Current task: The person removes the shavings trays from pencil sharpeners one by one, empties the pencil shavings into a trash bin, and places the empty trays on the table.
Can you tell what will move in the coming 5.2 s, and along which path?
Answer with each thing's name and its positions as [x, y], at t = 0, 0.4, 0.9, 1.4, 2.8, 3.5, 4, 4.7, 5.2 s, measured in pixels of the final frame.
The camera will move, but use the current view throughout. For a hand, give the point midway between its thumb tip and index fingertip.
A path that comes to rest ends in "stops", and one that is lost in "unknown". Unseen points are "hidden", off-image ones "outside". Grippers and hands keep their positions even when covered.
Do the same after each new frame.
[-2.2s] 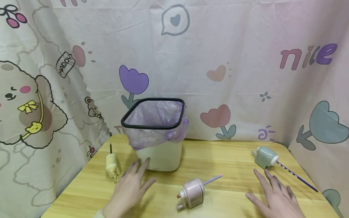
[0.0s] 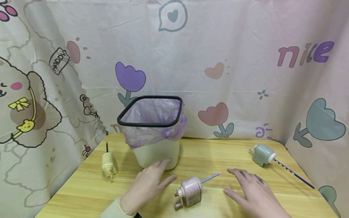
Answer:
left hand: [170, 170] [175, 171] [180, 176] [184, 180] [187, 191] [187, 194] [188, 192] [187, 190] [187, 188]
right hand: [222, 182] [219, 184] [215, 187] [212, 190] [211, 195] stops

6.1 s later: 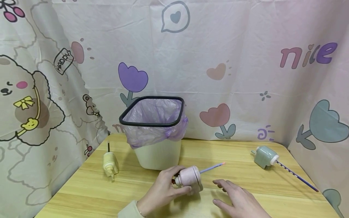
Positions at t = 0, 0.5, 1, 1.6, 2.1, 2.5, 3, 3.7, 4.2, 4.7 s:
pink pencil sharpener with blue pencil: [190, 179] [191, 178] [195, 184] [196, 187] [197, 190] [198, 190] [197, 190] [197, 190] stops
clear plastic shavings tray: [200, 187] [201, 187] [204, 195] [206, 199] [206, 200] [207, 201] [208, 201] [209, 199] [209, 199] [210, 197]
left hand: [188, 182] [188, 181] [192, 187] [194, 190] [196, 193] [196, 194] [196, 194] [196, 194] [195, 193] [193, 192]
right hand: [210, 194] [208, 191] [204, 192] [204, 195] [201, 194] [201, 196] [202, 196] stops

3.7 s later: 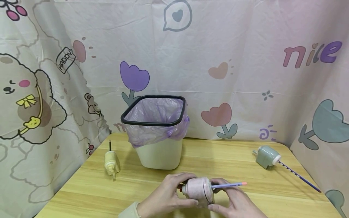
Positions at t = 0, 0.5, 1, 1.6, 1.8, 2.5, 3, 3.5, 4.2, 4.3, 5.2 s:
pink pencil sharpener with blue pencil: [198, 190] [198, 190] [196, 189] [195, 190] [194, 191] [191, 189] [189, 186] [186, 182] stops
left hand: [197, 193] [196, 193] [194, 192] [194, 192] [193, 193] [190, 192] [186, 189] [184, 185] [182, 184] stops

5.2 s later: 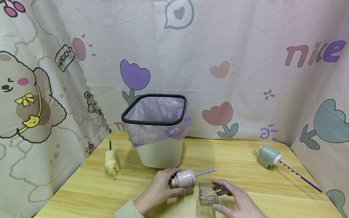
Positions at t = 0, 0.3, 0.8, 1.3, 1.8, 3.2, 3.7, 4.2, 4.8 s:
clear plastic shavings tray: [208, 194] [208, 194] [208, 194] [212, 189] [219, 176] [218, 138] [209, 121] [200, 114] [191, 106]
left hand: [182, 184] [182, 184] [180, 181] [173, 169] [149, 145] [117, 113] [120, 114] [120, 115] [123, 114]
right hand: [210, 196] [210, 195] [211, 195] [214, 190] [221, 178] [221, 137] [212, 121] [202, 113] [192, 105]

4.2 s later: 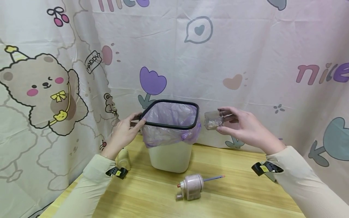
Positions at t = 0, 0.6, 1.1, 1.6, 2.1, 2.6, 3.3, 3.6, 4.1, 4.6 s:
clear plastic shavings tray: [214, 120] [206, 112] [196, 109] [190, 109] [185, 110] stops
right hand: [216, 119] [206, 111] [196, 107] [189, 108] [182, 109] [181, 108] stops

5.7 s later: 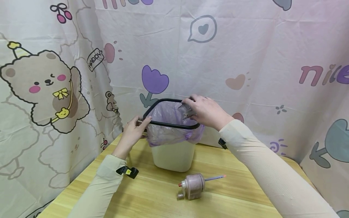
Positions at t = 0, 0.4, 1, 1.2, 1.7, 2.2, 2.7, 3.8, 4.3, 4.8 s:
clear plastic shavings tray: [186, 111] [186, 112] [186, 113] [186, 113] [184, 115] [182, 116] [184, 114] [202, 110] [205, 111] [210, 114]
right hand: [183, 112] [182, 113] [182, 111] [182, 110] [181, 111] [179, 112] [182, 110] [199, 111] [205, 112] [209, 117]

